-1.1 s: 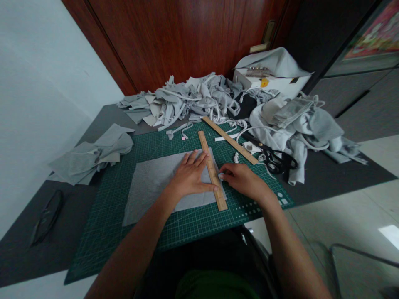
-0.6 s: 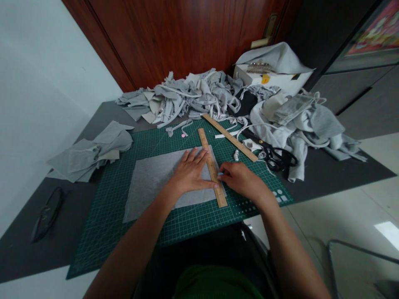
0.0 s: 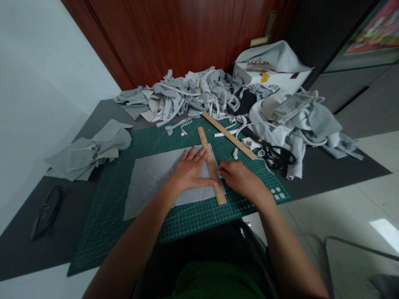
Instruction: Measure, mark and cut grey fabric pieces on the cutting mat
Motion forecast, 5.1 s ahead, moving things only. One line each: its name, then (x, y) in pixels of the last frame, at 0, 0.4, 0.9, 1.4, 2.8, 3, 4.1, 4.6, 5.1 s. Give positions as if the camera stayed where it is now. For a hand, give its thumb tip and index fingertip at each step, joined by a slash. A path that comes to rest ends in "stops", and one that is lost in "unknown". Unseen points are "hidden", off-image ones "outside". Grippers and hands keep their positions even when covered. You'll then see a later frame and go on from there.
light blue tailor's chalk: (219, 174) (222, 182) (224, 189) (235, 196) (227, 194) (228, 194) (227, 190) stops
right hand: (221, 172)/(218, 176) (223, 178)/(222, 183) (227, 187)/(223, 192) (237, 194)/(234, 198) (230, 190)/(226, 195) (231, 189)/(229, 194) (229, 188)/(227, 191) (227, 187)/(225, 191) (226, 189)/(220, 191)

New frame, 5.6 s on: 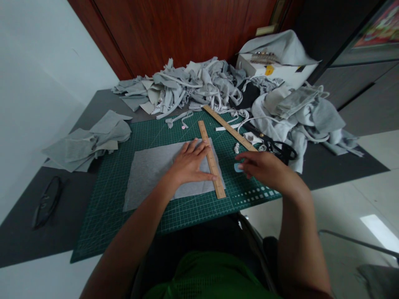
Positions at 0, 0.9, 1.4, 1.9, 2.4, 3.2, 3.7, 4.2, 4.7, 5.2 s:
left hand: (217, 179)/(211, 149) (208, 180)/(215, 163) (211, 187)/(212, 154) (217, 182)/(208, 146) (218, 182)/(210, 146) (217, 182)/(211, 146) unknown
right hand: (240, 166)/(234, 165) (227, 143)/(240, 151) (216, 159)/(221, 162) (224, 180)/(230, 179) (224, 179)/(229, 177) (228, 170)/(231, 173) (231, 191)/(232, 181) (228, 192)/(230, 179) (234, 191)/(232, 179) (233, 188)/(233, 178)

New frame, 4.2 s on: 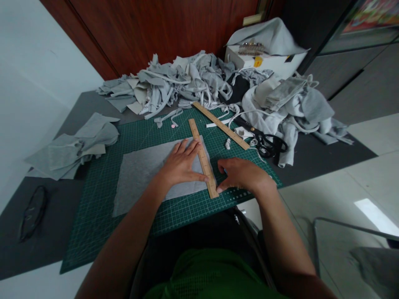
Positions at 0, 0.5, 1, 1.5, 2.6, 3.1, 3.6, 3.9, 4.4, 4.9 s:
light blue tailor's chalk: hidden hidden hidden hidden hidden hidden hidden (231, 168) (225, 171) (220, 179)
right hand: (220, 190)/(222, 176) (226, 188)/(224, 176) (225, 185)/(225, 175) (222, 186)/(226, 173) (221, 189)/(223, 173) (219, 188)/(223, 173) (221, 188)/(224, 173) (227, 182)/(226, 173) (228, 172)/(218, 170) (222, 180)/(215, 178)

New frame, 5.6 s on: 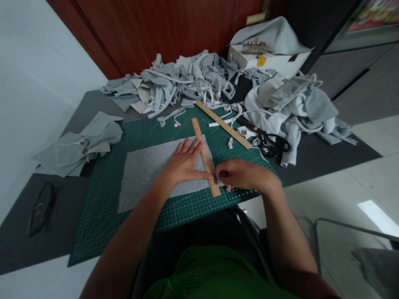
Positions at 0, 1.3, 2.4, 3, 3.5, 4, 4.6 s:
light blue tailor's chalk: (220, 183) (220, 183) (220, 184) (223, 150) (215, 168) (224, 168) (233, 167)
right hand: (222, 184)/(220, 185) (221, 183)/(220, 185) (223, 184)/(220, 186) (220, 155)/(220, 145) (202, 180)/(212, 175) (218, 178)/(224, 176) (224, 173)/(230, 174)

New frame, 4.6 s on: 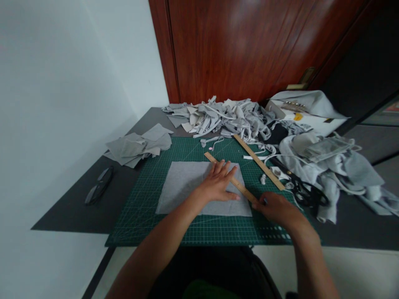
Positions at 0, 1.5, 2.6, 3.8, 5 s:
wooden ruler: (232, 179) (211, 205) (210, 207) (205, 214) (210, 212)
left hand: (238, 200)/(236, 168) (232, 208)/(229, 199) (230, 231)/(220, 206) (217, 217)/(211, 216) (214, 219)/(220, 211)
right hand: (254, 204)/(260, 207) (246, 200)/(248, 202) (236, 209)/(233, 209) (229, 206)/(225, 201) (240, 200)/(244, 199)

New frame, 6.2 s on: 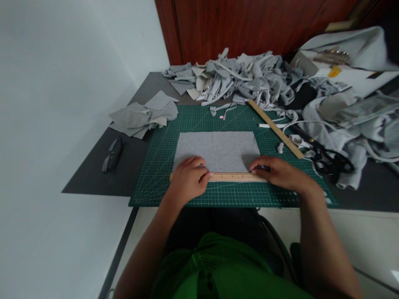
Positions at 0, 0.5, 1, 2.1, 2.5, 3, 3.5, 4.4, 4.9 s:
left hand: (209, 174)/(208, 178) (224, 178)/(224, 176) (225, 178)/(225, 179) (224, 178)/(225, 176) (208, 162)/(212, 159) (233, 183)/(229, 170) (232, 183)/(226, 165) (233, 182)/(224, 164) (230, 182)/(223, 179)
right hand: (253, 172)/(250, 175) (254, 170)/(250, 173) (262, 171)/(259, 173) (259, 167)/(258, 169) (257, 157)/(252, 152) (253, 160)/(246, 153) (254, 159)/(246, 152) (254, 159)/(247, 152) (235, 182)/(240, 176)

